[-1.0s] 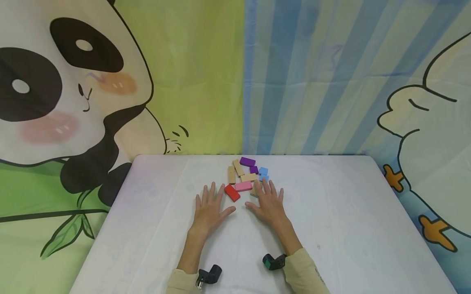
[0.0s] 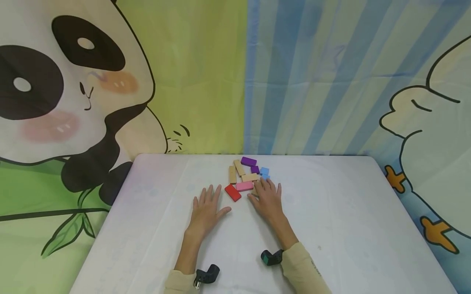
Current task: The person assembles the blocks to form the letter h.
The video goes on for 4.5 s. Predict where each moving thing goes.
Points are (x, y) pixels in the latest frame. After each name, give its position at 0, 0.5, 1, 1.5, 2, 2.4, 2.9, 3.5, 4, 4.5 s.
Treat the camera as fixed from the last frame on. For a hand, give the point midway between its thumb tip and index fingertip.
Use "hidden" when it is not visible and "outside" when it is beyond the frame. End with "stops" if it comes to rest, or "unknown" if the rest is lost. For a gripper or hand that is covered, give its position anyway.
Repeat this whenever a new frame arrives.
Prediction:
plain wooden block: (256, 191) (256, 191) (255, 192) (258, 191) (239, 192) (224, 200) (199, 215) (189, 222) (184, 230) (185, 229)
right hand: (249, 189) (251, 191) (250, 194) (253, 191) (235, 192) (218, 201) (194, 216) (183, 226) (178, 235) (200, 209)

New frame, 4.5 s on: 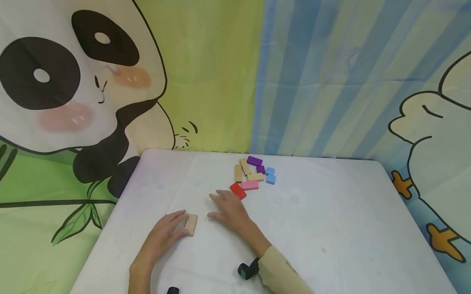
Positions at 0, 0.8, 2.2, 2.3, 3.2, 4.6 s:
red block: (238, 190) (235, 196) (233, 191) (232, 191) (208, 197) (195, 206)
right hand: (206, 206) (228, 197) (228, 192) (227, 193) (204, 199) (191, 209)

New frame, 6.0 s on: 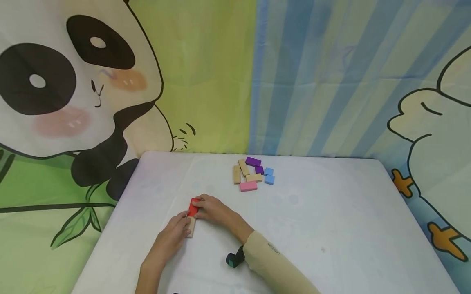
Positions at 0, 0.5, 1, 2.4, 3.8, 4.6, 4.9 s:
plain wooden block: (236, 174) (236, 174) (236, 174) (236, 174) (237, 174) (236, 175) (227, 176)
right hand: (190, 211) (190, 210) (192, 209) (216, 187) (233, 178) (233, 180) (222, 180)

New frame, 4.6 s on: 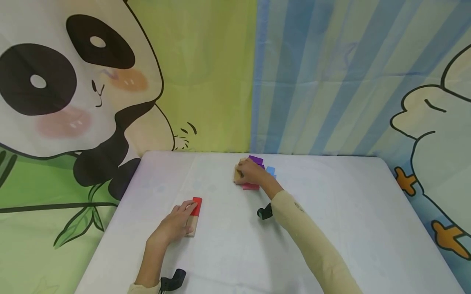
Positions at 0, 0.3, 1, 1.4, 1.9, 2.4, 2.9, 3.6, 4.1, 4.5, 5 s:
plain wooden block: (237, 174) (228, 175) (202, 187) stops
right hand: (234, 179) (223, 179) (199, 191) (199, 189) (200, 194) (199, 194) (200, 194) (199, 194) (198, 193) stops

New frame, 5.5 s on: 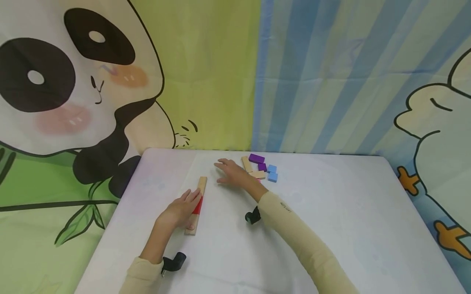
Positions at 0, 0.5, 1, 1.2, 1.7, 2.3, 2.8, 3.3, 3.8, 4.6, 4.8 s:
plain wooden block: (247, 164) (247, 164) (245, 164) (245, 165) (245, 165) (228, 167) (206, 168) stops
right hand: (213, 173) (240, 165) (245, 171) (242, 170) (243, 170) (225, 168) (203, 170) stops

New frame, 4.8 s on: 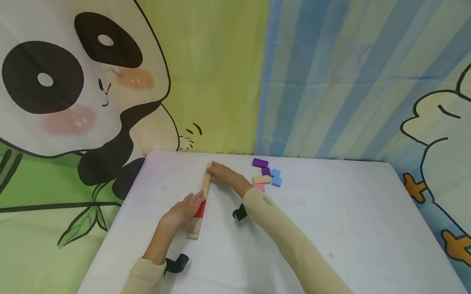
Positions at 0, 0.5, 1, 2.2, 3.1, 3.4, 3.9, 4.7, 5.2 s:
pink block: (259, 187) (259, 187) (259, 187) (252, 187) (249, 196) (240, 219) (235, 230) (238, 233) (238, 233)
right hand: (206, 173) (219, 198) (256, 202) (249, 193) (245, 198) (237, 221) (232, 234) stops

